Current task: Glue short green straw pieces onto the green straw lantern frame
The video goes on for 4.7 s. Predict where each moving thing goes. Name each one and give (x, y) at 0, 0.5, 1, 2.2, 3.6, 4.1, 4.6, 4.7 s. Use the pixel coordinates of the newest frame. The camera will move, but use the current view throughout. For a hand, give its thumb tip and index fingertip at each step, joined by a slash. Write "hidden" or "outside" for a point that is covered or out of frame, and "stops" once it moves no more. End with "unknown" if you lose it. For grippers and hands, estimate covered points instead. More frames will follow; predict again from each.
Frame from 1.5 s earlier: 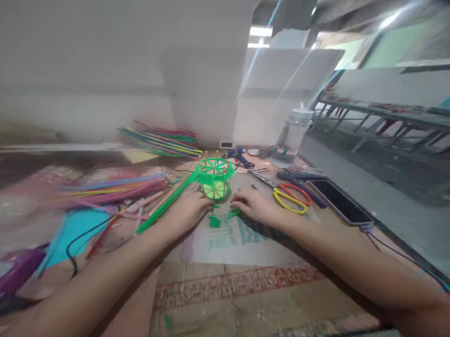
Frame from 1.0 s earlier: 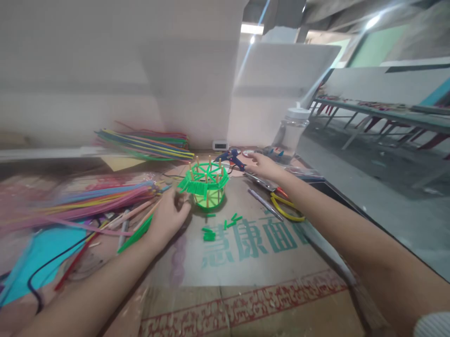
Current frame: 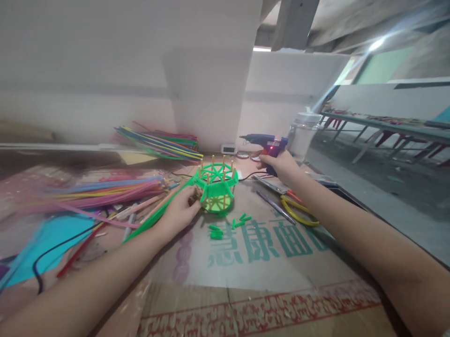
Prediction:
green straw lantern frame: (217, 187) (215, 189) (216, 188) (217, 188) (206, 192) stops
blue hot glue gun: (268, 144) (277, 161) hidden (243, 159) stops
right hand: (257, 158)/(259, 153) (261, 173)/(263, 171) unknown

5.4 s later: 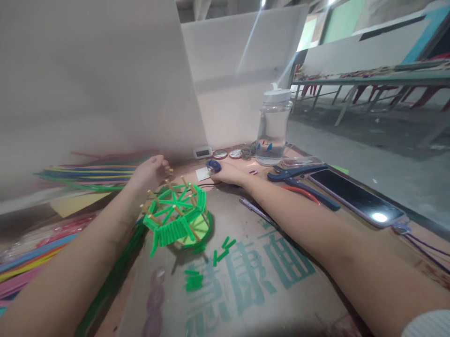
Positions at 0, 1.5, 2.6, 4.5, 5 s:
green straw lantern frame: (179, 218) (179, 218) (165, 225) hidden hidden
blue hot glue gun: (214, 167) (214, 167) (206, 185) stops
left hand: (167, 153)/(163, 163) (52, 180)/(73, 172) (120, 216)/(122, 228) (168, 207)/(174, 193) (112, 180)/(114, 191)
right hand: (215, 179)/(214, 178) (215, 165)/(221, 159) (178, 230)/(171, 220) unknown

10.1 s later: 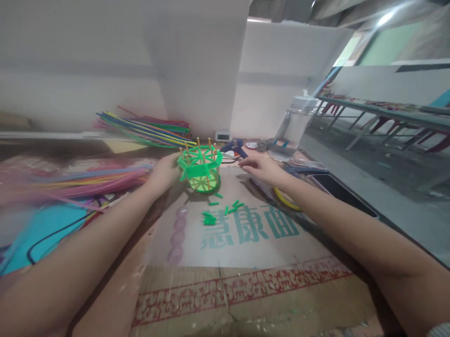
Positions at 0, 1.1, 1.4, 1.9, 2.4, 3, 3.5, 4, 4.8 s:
green straw lantern frame: hidden (210, 169) (211, 169) (219, 166) (221, 164) (219, 166) (220, 165) (216, 168) (216, 167)
right hand: (243, 169)/(238, 167) (240, 165)/(243, 169) (225, 180)/(222, 180) (228, 176)/(229, 186) (231, 173)/(232, 183) (229, 175)/(230, 184) (231, 173)/(232, 182) (233, 173)/(231, 179) (236, 165)/(237, 166)

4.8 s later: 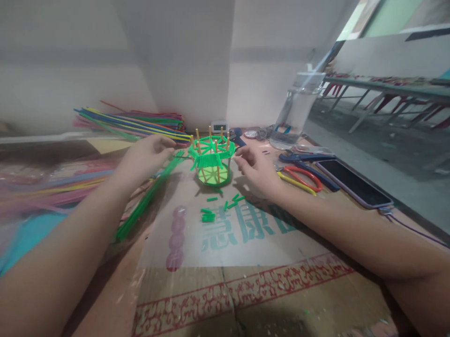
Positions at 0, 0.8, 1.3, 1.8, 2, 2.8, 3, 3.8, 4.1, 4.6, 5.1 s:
blue hot glue gun: hidden (239, 137) (274, 110) (269, 156) (261, 161) (260, 164) stops
left hand: (173, 152)/(174, 147) (205, 158)/(200, 149) (199, 153)/(193, 159) (201, 156)/(192, 161) stops
right hand: (235, 156)/(236, 157) (236, 149)/(237, 144) (256, 125)/(261, 125) (251, 170)/(255, 173) (246, 173)/(252, 176) (243, 173)/(248, 172) (243, 172)/(249, 173) (242, 176)/(246, 170) (243, 177)/(247, 170) (242, 178)/(249, 173) (243, 177)/(250, 172)

